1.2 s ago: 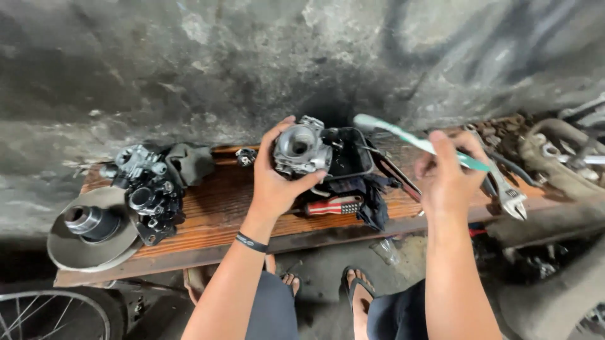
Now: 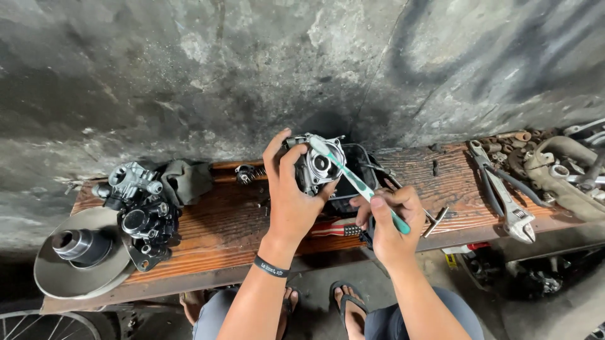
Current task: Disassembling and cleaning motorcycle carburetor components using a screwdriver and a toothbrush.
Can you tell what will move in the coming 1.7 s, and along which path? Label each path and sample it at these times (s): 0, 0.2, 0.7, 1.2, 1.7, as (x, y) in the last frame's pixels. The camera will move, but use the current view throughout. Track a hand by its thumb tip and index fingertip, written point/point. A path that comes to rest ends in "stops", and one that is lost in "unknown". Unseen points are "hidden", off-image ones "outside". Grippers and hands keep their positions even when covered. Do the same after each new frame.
silver carburetor body: (319, 164) (316, 164) (306, 164) stops
green and white toothbrush: (360, 186) (356, 188) (353, 198) (378, 193) (389, 185)
left hand: (337, 179)/(307, 149) (336, 179)/(303, 150) (327, 178)/(287, 147) (318, 183)/(298, 150) (301, 185)/(307, 151)
right hand: (378, 197)/(381, 205) (374, 199)/(378, 206) (374, 205)/(380, 210) (402, 191)/(409, 195) (401, 185)/(418, 193)

